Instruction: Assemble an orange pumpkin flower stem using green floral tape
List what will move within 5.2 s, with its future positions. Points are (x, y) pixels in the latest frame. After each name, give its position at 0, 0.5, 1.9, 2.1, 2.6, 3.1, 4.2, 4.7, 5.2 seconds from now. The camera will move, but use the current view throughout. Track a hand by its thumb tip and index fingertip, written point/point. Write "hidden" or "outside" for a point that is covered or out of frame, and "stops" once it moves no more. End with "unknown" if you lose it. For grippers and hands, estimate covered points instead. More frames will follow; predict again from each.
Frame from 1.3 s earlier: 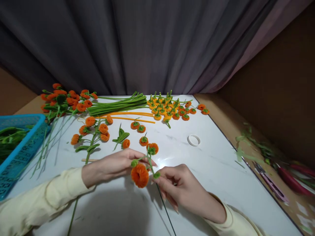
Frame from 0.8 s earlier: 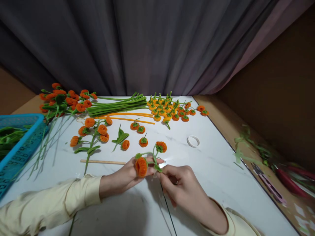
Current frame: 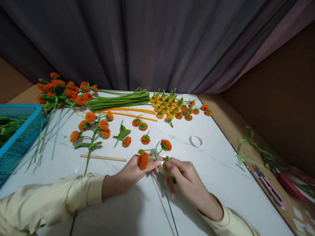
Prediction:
orange pumpkin flower sprig on wire stem: (159, 163) (160, 164) (159, 164) (160, 164) (160, 165) (160, 166) (159, 173) (158, 173) (156, 174)
left hand: (163, 160)/(156, 170) (165, 168)/(164, 170) (161, 165)/(156, 170) (163, 166)/(164, 168) (162, 167)/(166, 165) (163, 168)/(159, 166) (166, 171)/(159, 171) (160, 175)/(157, 176) (160, 179)/(157, 181)
right hand: (164, 162)/(168, 179) (161, 164)/(167, 185) (162, 161)/(161, 170) (162, 164)/(162, 171) (163, 165)/(165, 178) (163, 166)/(163, 178) (160, 173)/(162, 182) (160, 173)/(160, 183) (158, 177)/(157, 186)

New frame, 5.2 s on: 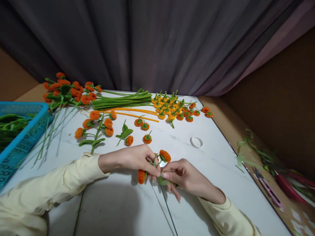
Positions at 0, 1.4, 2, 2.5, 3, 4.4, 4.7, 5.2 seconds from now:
right hand: (160, 174)/(158, 183) (160, 174)/(163, 189) (157, 187)/(159, 185) (156, 179)/(166, 194) (156, 177)/(165, 191) (168, 183)/(160, 190) (169, 183)/(157, 187) (156, 176)/(162, 184)

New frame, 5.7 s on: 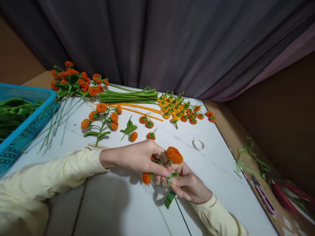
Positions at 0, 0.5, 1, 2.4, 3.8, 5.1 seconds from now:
orange pumpkin flower sprig on wire stem: (166, 174) (167, 190) (173, 191) (168, 151) (170, 151) (167, 153)
green floral tape roll: (170, 199) (171, 222) hidden hidden hidden (175, 173)
left hand: (172, 177)/(166, 178) (169, 188)/(161, 192) (173, 177)/(181, 181) (171, 149)/(168, 157) (173, 151)/(164, 159) (169, 152)/(164, 159)
right hand: (168, 180)/(166, 182) (163, 192)/(160, 199) unknown

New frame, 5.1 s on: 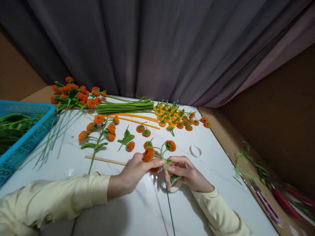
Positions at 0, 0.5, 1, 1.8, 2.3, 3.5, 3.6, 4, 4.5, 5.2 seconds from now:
orange pumpkin flower sprig on wire stem: (163, 162) (165, 165) (164, 166) (166, 166) (166, 168) (183, 188) (181, 187) (180, 177) (175, 174) (166, 170)
green floral tape roll: (172, 183) (172, 184) (167, 182) (168, 179) hidden (169, 213) (169, 214) (170, 202) (168, 202) (165, 196)
left hand: (165, 160)/(161, 168) (167, 164)/(165, 167) (166, 165)/(164, 168) (168, 165)/(164, 172) (168, 168)/(163, 174) (185, 193)/(179, 191) (182, 193)/(178, 188) (168, 177)/(173, 174) (169, 165)/(169, 158) (172, 157)/(163, 158)
right hand: (167, 167)/(166, 173) (168, 182)/(164, 170) (179, 166)/(175, 163) (162, 186)/(161, 183) (164, 179)/(163, 183) unknown

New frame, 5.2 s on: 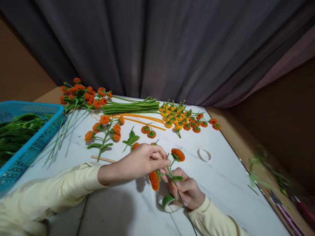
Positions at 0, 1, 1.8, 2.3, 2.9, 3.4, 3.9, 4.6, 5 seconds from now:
orange pumpkin flower sprig on wire stem: (172, 176) (169, 175) (170, 173) (175, 167) (166, 168) (164, 169) (162, 172) (162, 173) (162, 170)
green floral tape roll: (171, 203) (170, 203) (172, 200) (179, 186) hidden hidden hidden hidden hidden
left hand: (179, 163)/(169, 163) (176, 157)/(167, 161) (169, 164)/(166, 159) (167, 151)/(170, 143) (169, 162)/(167, 159) (167, 163)/(164, 159) (165, 166)/(165, 166) (164, 169)/(163, 167) (149, 177)/(150, 175)
right hand: (174, 181)/(169, 193) (173, 182)/(169, 194) (171, 177)/(169, 187) (176, 169)/(173, 179) (164, 172)/(168, 188) (161, 173)/(168, 189) (158, 176)/(167, 191) (162, 176)/(160, 190) (162, 173)/(163, 188)

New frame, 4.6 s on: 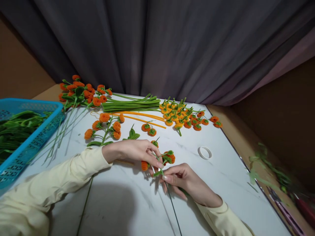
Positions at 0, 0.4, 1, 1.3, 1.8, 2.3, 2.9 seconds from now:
left hand: (165, 167)/(163, 166) (149, 176)/(151, 174) (148, 174)/(154, 172) (145, 175)/(154, 172) (148, 175)/(155, 170) (145, 176)/(153, 170) (144, 185)/(150, 179)

